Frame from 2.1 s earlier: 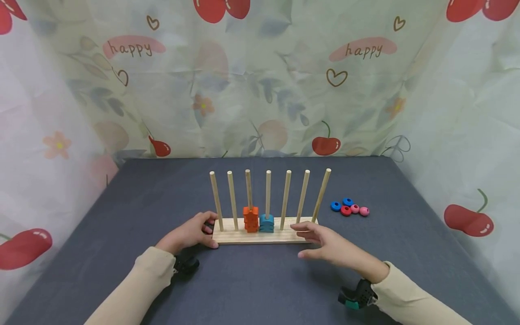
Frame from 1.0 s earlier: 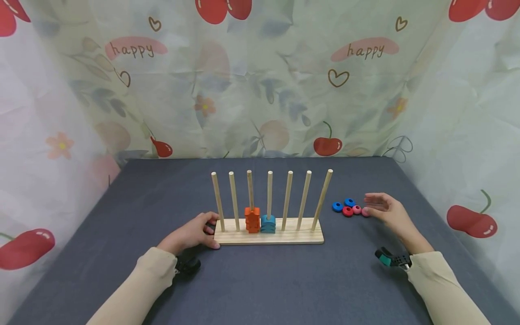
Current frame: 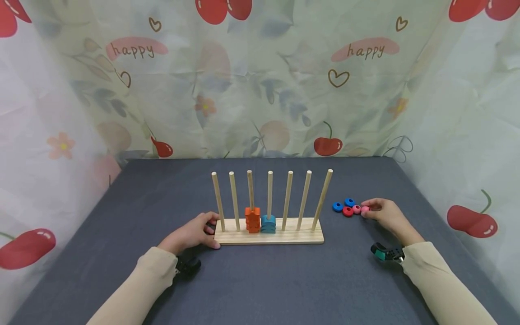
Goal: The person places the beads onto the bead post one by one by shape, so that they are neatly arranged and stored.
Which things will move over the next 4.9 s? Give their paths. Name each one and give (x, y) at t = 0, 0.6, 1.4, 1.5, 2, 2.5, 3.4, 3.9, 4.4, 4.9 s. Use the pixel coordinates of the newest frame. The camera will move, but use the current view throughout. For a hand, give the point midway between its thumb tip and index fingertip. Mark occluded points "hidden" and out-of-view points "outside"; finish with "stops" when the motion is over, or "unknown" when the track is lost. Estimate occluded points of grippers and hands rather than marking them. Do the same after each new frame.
pink round bead: (365, 210) (358, 183) (317, 165) (313, 165) (295, 168) (291, 171) (286, 206) (284, 220) (284, 225) (283, 227)
right hand: (357, 208) (349, 180) (314, 165) (309, 165) (293, 169) (292, 170) (286, 202) (285, 215) (283, 220) (283, 222)

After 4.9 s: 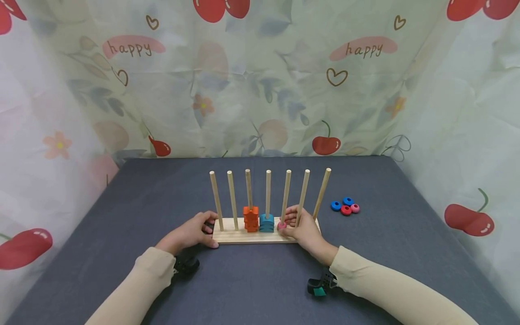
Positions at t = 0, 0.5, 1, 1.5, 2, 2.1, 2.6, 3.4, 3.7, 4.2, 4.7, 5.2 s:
pink round bead: (355, 209) (355, 209) (355, 209) (355, 209) (355, 209) (355, 209) (355, 208) (353, 174) (337, 168) (307, 162) (293, 169) (288, 173)
right hand: (282, 221) (281, 221) (300, 228) (337, 200) (350, 202) (350, 204) (350, 207) (346, 173) (332, 169) (303, 164) (291, 168) (288, 170)

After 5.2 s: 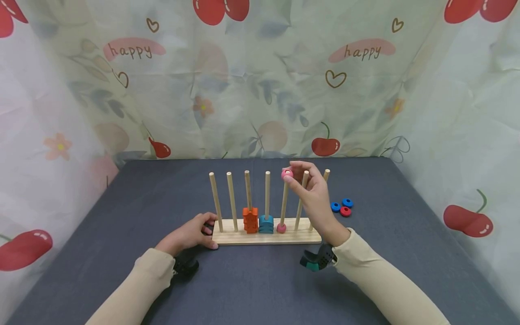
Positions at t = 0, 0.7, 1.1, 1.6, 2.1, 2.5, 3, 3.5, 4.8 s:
pink round bead: (287, 174) (282, 213) (282, 222) stops
red ring bead: (345, 211) (345, 211) (345, 211) (345, 211) (345, 211) (345, 211) (345, 211) (345, 211) (347, 200)
right hand: (287, 171) (281, 209) (280, 219) (280, 219) (286, 222) (296, 231) (321, 217) (344, 199) (339, 199)

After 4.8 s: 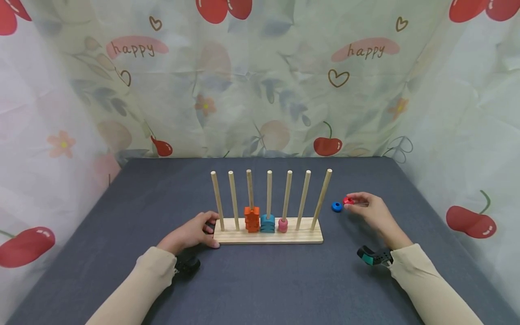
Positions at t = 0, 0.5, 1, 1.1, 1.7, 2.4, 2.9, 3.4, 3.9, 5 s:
red ring bead: (349, 200) (346, 179) (335, 161) (328, 162) (309, 172) (303, 201) (299, 218) (298, 225) stops
right hand: (341, 199) (339, 177) (329, 160) (323, 161) (304, 171) (297, 200) (295, 217) (295, 224) (296, 227) (328, 202)

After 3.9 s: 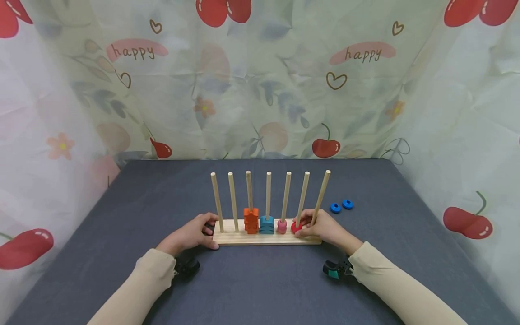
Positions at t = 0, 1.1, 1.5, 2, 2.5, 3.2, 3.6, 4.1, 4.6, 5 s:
blue ring bead: (348, 204) (348, 204) (348, 204) (348, 204) (347, 204) (348, 200) (343, 186) (334, 168) (324, 156) (314, 160)
right hand: (294, 228) (326, 203) (345, 195) (342, 202) (342, 200) (342, 197) (338, 182) (329, 165) (321, 154) (309, 158)

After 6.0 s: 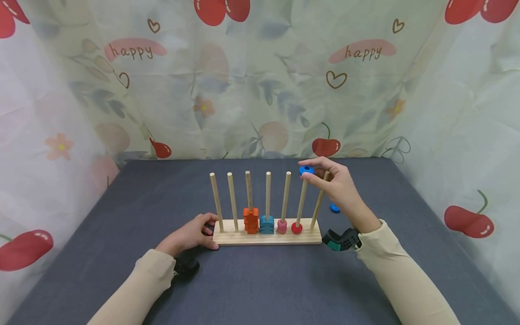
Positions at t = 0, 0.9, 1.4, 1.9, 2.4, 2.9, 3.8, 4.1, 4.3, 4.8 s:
blue ring bead: (306, 171) (302, 198) (298, 218) (297, 224) stops
right hand: (301, 169) (297, 198) (294, 217) (293, 222) (293, 222) (311, 202) (335, 202) (333, 205) (332, 206) (329, 205)

